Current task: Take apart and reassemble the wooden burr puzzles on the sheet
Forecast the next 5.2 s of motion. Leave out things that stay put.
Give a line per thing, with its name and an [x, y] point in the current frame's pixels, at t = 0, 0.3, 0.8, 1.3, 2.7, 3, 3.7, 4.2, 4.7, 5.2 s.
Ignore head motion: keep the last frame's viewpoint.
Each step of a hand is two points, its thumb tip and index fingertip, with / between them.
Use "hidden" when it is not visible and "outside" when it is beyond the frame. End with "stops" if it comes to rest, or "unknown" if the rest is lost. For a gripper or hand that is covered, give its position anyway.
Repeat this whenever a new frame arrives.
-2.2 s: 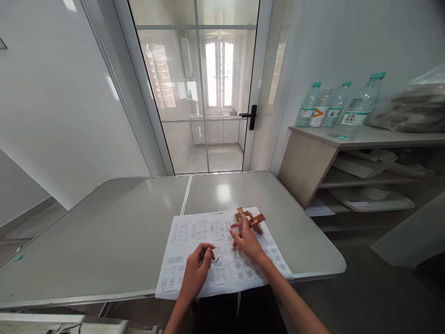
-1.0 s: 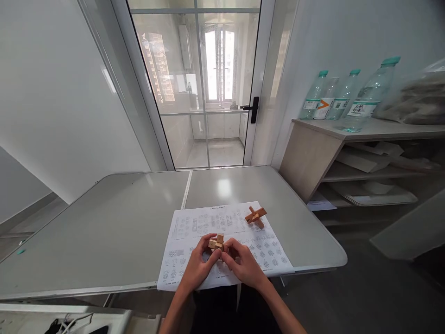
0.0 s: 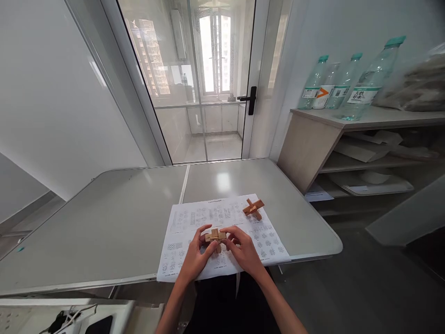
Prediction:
left hand: [216, 239]/[213, 226] [215, 239]/[213, 226] [216, 241]/[215, 229] [215, 242]/[216, 229] [208, 234]/[213, 230] [207, 233]/[212, 230] [203, 230]/[209, 229] [205, 231]/[210, 228] [209, 233]/[211, 223] [210, 236]/[212, 223]
right hand: [223, 238]/[219, 234] [224, 238]/[218, 231] [224, 238]/[217, 233] [221, 241]/[215, 235] [220, 243]/[223, 235] [219, 244]/[222, 232] [226, 233]/[231, 226] [223, 234]/[225, 231] [222, 235]/[221, 233] [219, 241]/[217, 238]

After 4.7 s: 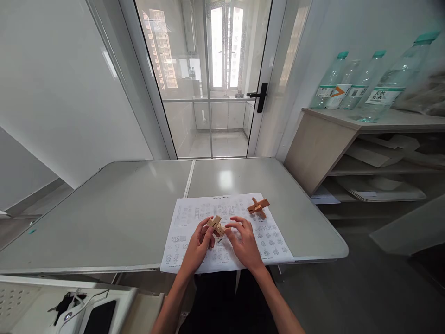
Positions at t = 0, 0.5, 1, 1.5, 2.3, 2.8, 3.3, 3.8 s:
right hand: [227, 230]/[225, 228] [223, 236]/[221, 233] [224, 235]/[223, 233] [233, 226]/[233, 228] [230, 228]/[233, 231] [228, 230]/[233, 234] [228, 230]/[229, 230] [228, 230]/[229, 229]

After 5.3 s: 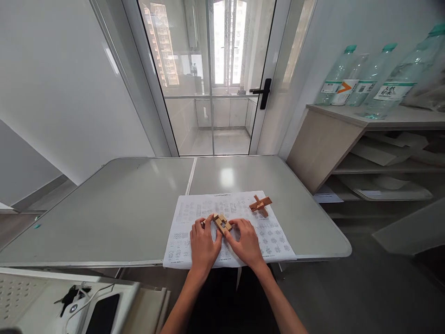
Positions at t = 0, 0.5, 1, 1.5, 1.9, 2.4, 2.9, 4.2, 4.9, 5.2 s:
light wooden burr puzzle: [222, 224] [221, 224] [220, 222] [220, 223] [219, 224] [215, 224] [216, 224] [183, 203] stops
left hand: [217, 229]/[213, 215] [216, 230]/[212, 216] [216, 230]/[213, 220] [217, 230]/[216, 225] [222, 235]/[216, 228] [223, 229]/[220, 221] [221, 228]/[218, 224] [209, 216]/[207, 216] [219, 230]/[218, 235] [218, 231]/[218, 236]
right hand: [228, 231]/[228, 225] [227, 233]/[225, 225] [227, 231]/[225, 224] [228, 231]/[226, 225] [227, 231]/[225, 225] [231, 227]/[224, 224] [229, 228]/[225, 225] [230, 229]/[225, 228] [257, 206]/[249, 209] [260, 204]/[258, 204]

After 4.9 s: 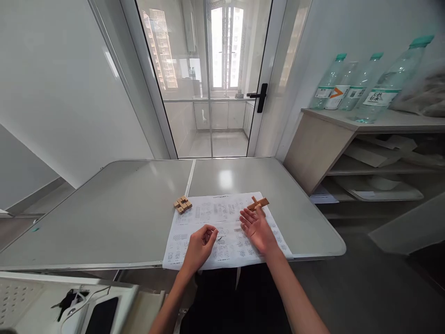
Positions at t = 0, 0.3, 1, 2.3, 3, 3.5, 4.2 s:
brown wooden cross puzzle: [257, 205] [257, 206] [238, 216] [224, 225] stops
right hand: [255, 207]/[247, 210] [258, 205]/[256, 205] [236, 220]/[231, 230] [225, 235]/[221, 239] [225, 234]/[222, 238] [225, 234]/[223, 239] [225, 233]/[225, 242]

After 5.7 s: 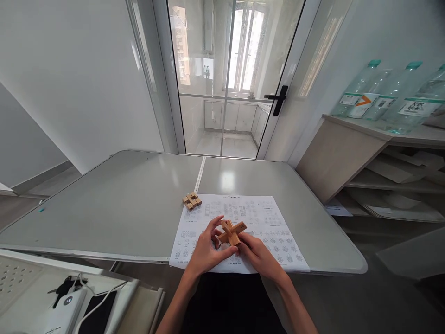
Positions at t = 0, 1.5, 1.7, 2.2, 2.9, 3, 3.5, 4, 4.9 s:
brown wooden cross puzzle: [232, 233] [234, 240] [234, 240] [234, 240] [234, 240] [233, 240] [234, 242] [233, 240] [228, 237]
left hand: [236, 247]/[225, 217] [240, 257]/[228, 221] [240, 258]/[228, 222] [241, 258]/[230, 224] [241, 259]/[230, 225] [241, 259]/[229, 224] [240, 257]/[229, 223] [239, 256]/[234, 225] [237, 254]/[227, 217]
right hand: [238, 241]/[237, 251] [244, 234]/[238, 237] [244, 235]/[238, 237] [245, 233]/[240, 236] [243, 235]/[240, 237] [243, 235]/[239, 238] [245, 237]/[239, 241] [245, 236]/[238, 239] [241, 239]/[235, 236]

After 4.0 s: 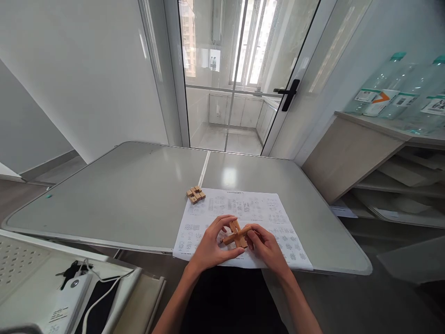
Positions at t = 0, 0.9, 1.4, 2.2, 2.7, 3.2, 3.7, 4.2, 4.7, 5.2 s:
brown wooden cross puzzle: [236, 235] [232, 231] [233, 232] [233, 231] [233, 229] [241, 224] [242, 221] [241, 222] [237, 228] [235, 233]
brown wooden puzzle slat: hidden hidden hidden hidden [230, 232] [226, 228] [221, 224] [214, 209] stops
left hand: [243, 250]/[238, 220] [241, 248]/[231, 211] [241, 251]/[232, 212] [243, 251]/[238, 219] [239, 248]/[236, 218] [236, 239]/[230, 213] [228, 229]/[222, 210] [220, 224]/[224, 209] [234, 232]/[236, 222] [232, 234]/[238, 230]
right hand: [249, 231]/[241, 233] [245, 234]/[239, 231] [246, 232]/[243, 232] [245, 228]/[240, 229] [244, 226]/[239, 228] [253, 221]/[248, 222] [256, 220]/[251, 220] [255, 221]/[250, 221] [250, 225]/[246, 225] [247, 228]/[243, 229]

